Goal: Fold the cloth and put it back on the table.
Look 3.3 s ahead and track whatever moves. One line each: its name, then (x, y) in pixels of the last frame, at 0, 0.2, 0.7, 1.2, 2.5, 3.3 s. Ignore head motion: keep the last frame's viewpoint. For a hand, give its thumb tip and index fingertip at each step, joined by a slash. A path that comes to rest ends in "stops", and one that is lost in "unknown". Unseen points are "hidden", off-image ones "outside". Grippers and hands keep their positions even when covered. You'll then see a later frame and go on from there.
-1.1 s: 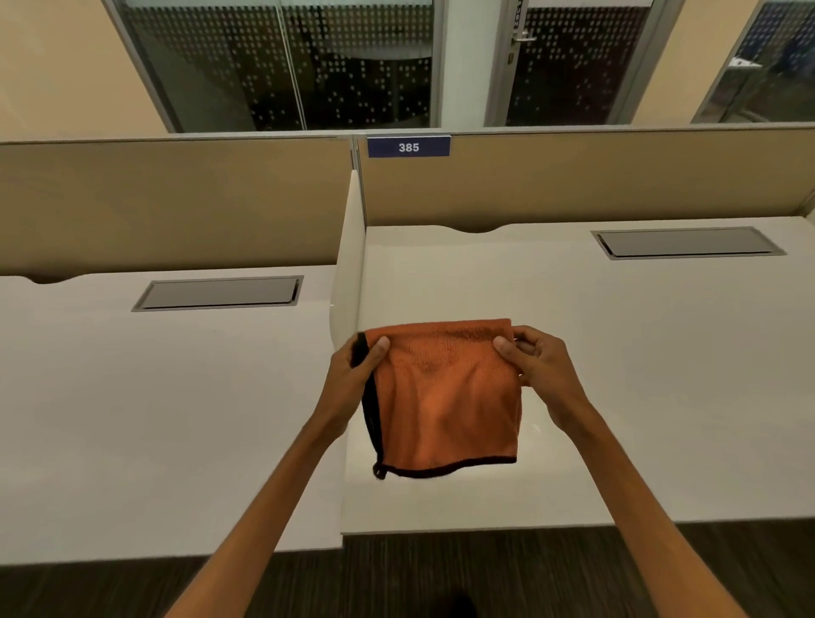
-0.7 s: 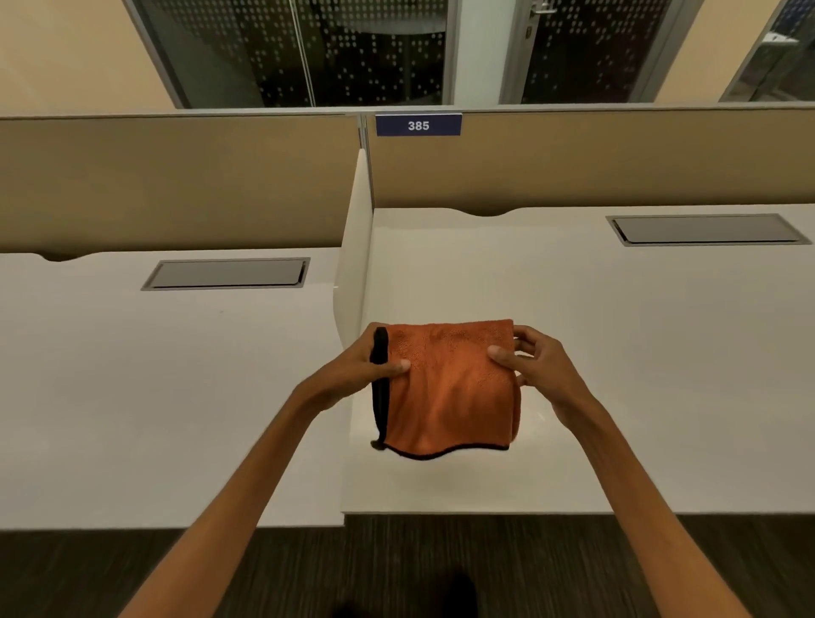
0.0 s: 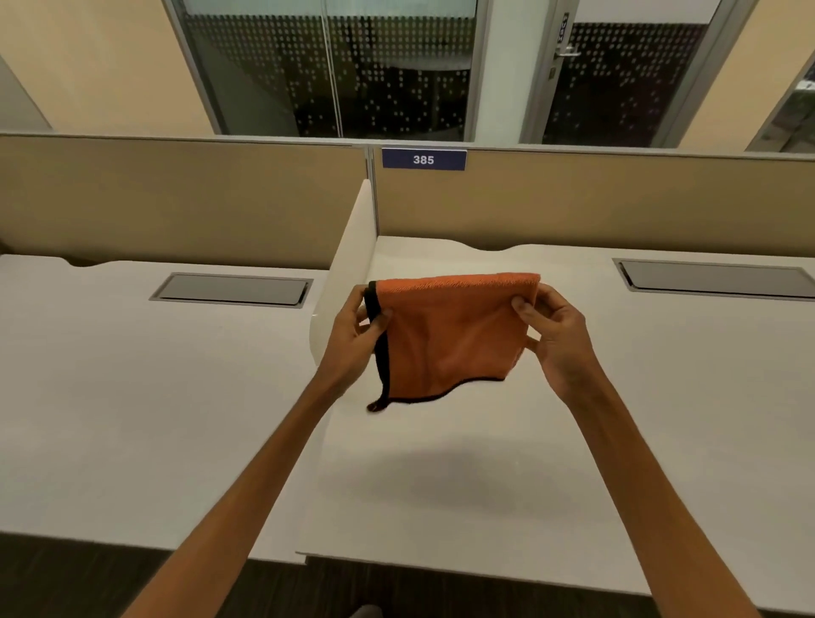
orange cloth with black trim: (448, 336) (439, 327) (426, 278) (434, 226) (420, 268) (417, 270)
left hand: (387, 305)/(386, 289) (376, 284)/(378, 271) (382, 237)/(372, 235) (406, 227)/(406, 212) (401, 268)/(394, 260) (415, 273)/(406, 260)
right hand: (517, 298)/(514, 285) (502, 278)/(504, 265) (463, 244)/(482, 225) (463, 221)/(472, 201) (439, 263)/(451, 252) (427, 267)/(436, 254)

